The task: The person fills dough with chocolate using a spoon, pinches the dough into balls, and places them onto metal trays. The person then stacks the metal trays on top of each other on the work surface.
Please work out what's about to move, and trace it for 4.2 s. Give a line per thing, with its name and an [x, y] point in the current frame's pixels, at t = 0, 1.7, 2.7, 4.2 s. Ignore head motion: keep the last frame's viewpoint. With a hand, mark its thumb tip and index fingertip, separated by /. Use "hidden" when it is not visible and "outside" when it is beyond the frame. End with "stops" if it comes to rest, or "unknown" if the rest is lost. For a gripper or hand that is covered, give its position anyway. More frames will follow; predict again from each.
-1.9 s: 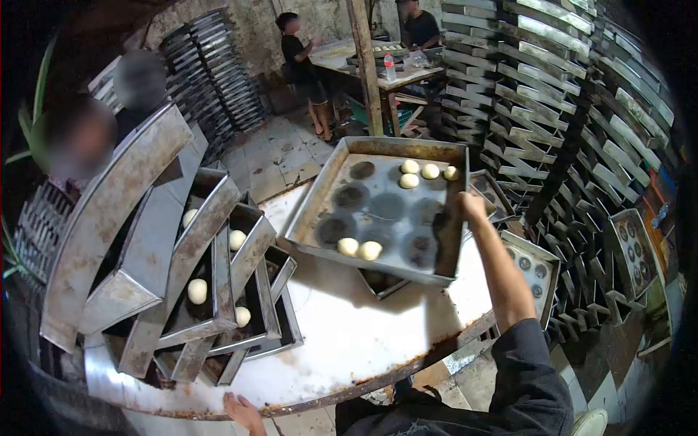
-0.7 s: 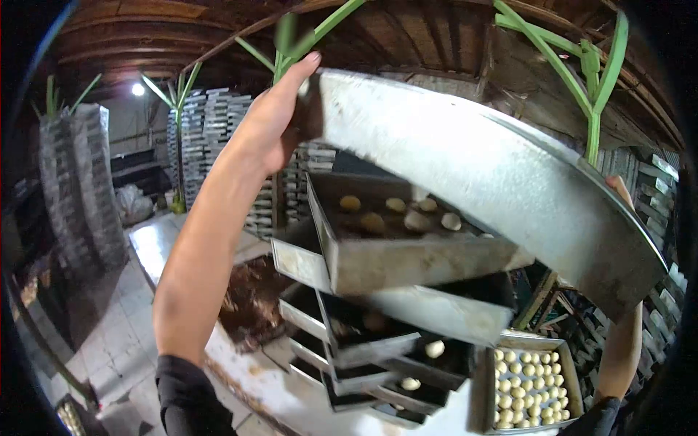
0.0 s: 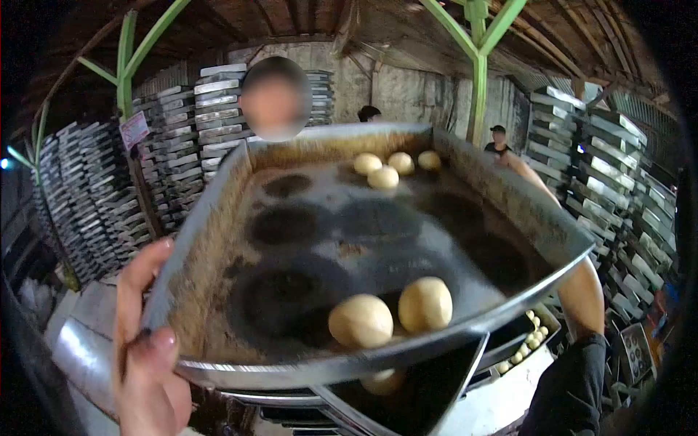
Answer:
square metal baking tray: [360, 245] [412, 350] stops
metal spoon: hidden hidden [245, 422] [259, 433]
dough ball: [361, 320] hidden outside outside
left hand: [135, 310]/[174, 249] outside outside outside
right hand: [498, 169]/[489, 163] outside [224, 435]/[222, 431] outside

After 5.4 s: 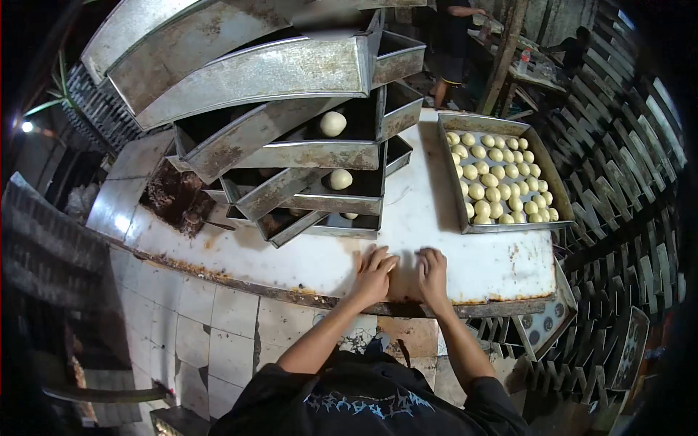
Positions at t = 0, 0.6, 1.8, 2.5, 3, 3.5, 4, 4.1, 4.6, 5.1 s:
metal spoon: [216, 225] [216, 225] [216, 225] [216, 225] [216, 225] [216, 225] [204, 228] [202, 229] [190, 232] [191, 231]
dough ball: hidden hidden outside outside [204, 90] [284, 253] [228, 286] [224, 288] [188, 256] [166, 232]
left hand: [386, 268]/[390, 250] [258, 270]/[252, 258] [199, 129]/[201, 118] outside unknown
right hand: [420, 261]/[418, 253] [385, 255]/[389, 254] outside outside unknown

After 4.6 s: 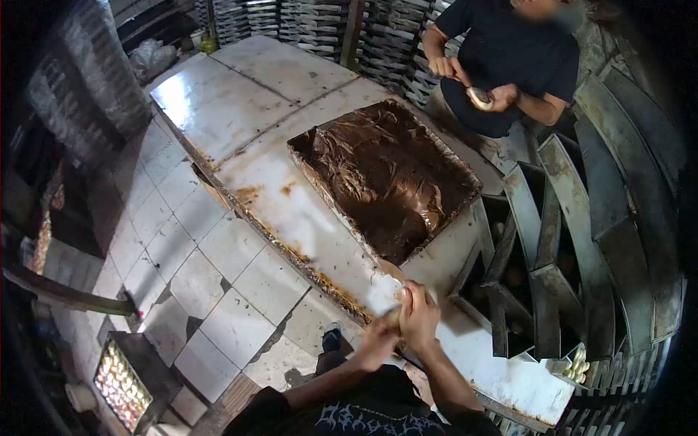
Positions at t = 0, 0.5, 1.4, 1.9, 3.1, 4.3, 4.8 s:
metal spoon: [393, 272] [391, 269] [413, 277] stops
dough ball: [395, 316] [364, 257] [447, 361] [536, 401] hidden hidden [666, 235]
left hand: [396, 330]/[394, 308] [363, 253]/[372, 248] [445, 353]/[440, 332] [533, 402]/[536, 389] [478, 382]/[478, 368] unknown
right hand: [409, 286]/[412, 278] [402, 280]/[401, 270] [453, 377]/[458, 373] [538, 404]/[542, 396] [525, 393]/[526, 389] unknown

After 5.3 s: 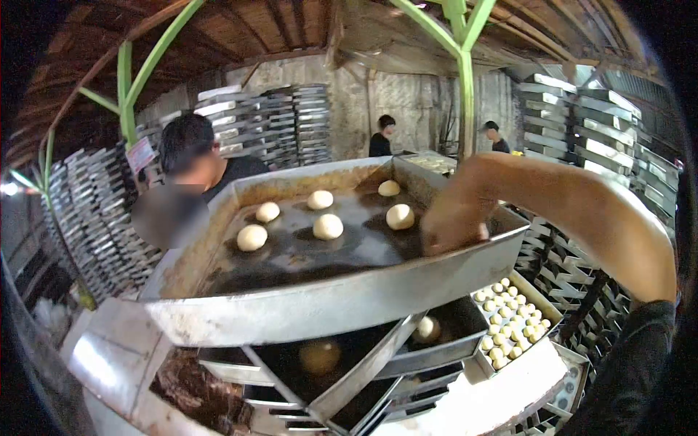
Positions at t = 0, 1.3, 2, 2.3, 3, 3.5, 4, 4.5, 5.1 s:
metal spoon: [262, 431] [262, 431] [258, 428] [226, 427] [262, 430] stops
dough ball: hidden hidden outside outside [189, 435] outside outside [396, 426] [343, 373]

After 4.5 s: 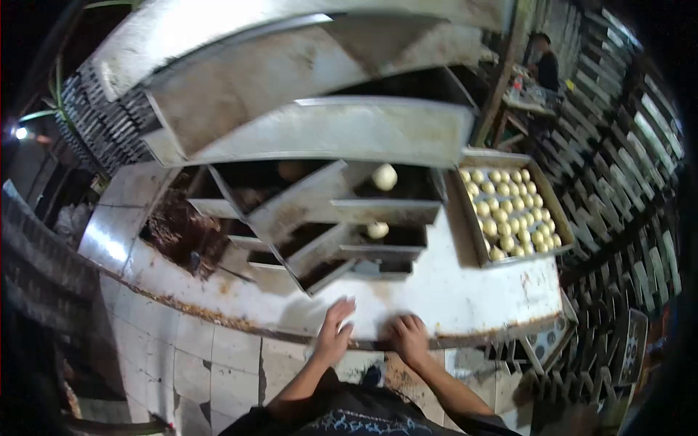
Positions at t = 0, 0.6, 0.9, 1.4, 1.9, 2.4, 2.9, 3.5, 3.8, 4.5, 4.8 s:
metal spoon: [224, 268] [224, 268] [224, 268] [224, 268] [224, 268] [224, 268] [224, 268] [205, 256] [198, 263] [230, 265] [232, 269]
dough ball: [328, 253] [199, 56] outside hidden hidden hidden hidden hidden hidden hidden hidden
dough ball: hidden hidden hidden hidden hidden hidden [229, 320] [182, 299] [171, 285] [199, 302] [249, 314]
left hand: [352, 324]/[347, 299] [289, 333]/[296, 319] [282, 335]/[291, 327] [262, 332]/[269, 319] [366, 344]/[372, 335] [350, 337]/[357, 328] [242, 326]/[240, 320] [177, 303]/[183, 292] [165, 285]/[171, 277] [190, 297]/[200, 277] [248, 313]/[252, 295]
right hand: [398, 326]/[400, 319] [381, 344]/[384, 338] outside outside [571, 77]/[565, 78] [483, 238]/[485, 240] [225, 311]/[222, 299] [186, 263]/[189, 257] [172, 267]/[176, 262] [194, 275]/[202, 284] [253, 330]/[246, 321]

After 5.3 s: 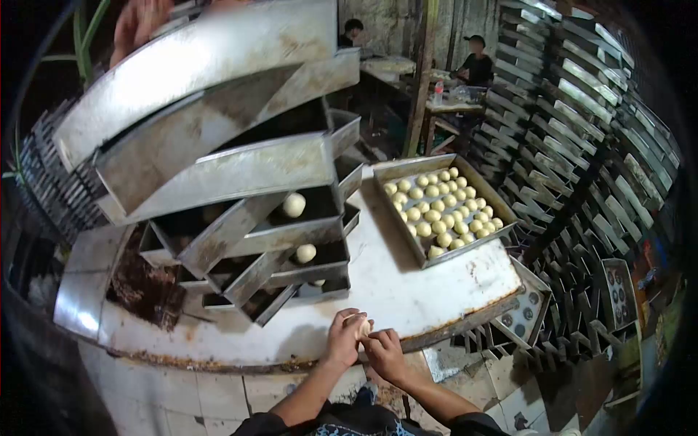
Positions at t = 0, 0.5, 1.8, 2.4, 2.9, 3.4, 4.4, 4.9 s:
metal spoon: [192, 316] [192, 316] [192, 316] [192, 316] hidden hidden [167, 319] [161, 322]
dough ball: [436, 253] [436, 253] [436, 253] [436, 253] [436, 253] [433, 241] [178, 349] [148, 336]
left hand: [360, 315]/[356, 307] [314, 345]/[313, 333] [250, 362]/[252, 346] [297, 353]/[299, 341] [313, 365]/[315, 354] [303, 352]/[307, 340] [166, 354]/[164, 333] [133, 335]/[139, 327]
right hand: [365, 345]/[363, 337] [370, 333]/[366, 328] [192, 49]/[202, 44] outside [423, 233]/[424, 229] [417, 237]/[423, 223] [152, 321]/[154, 317] [147, 323]/[145, 319]

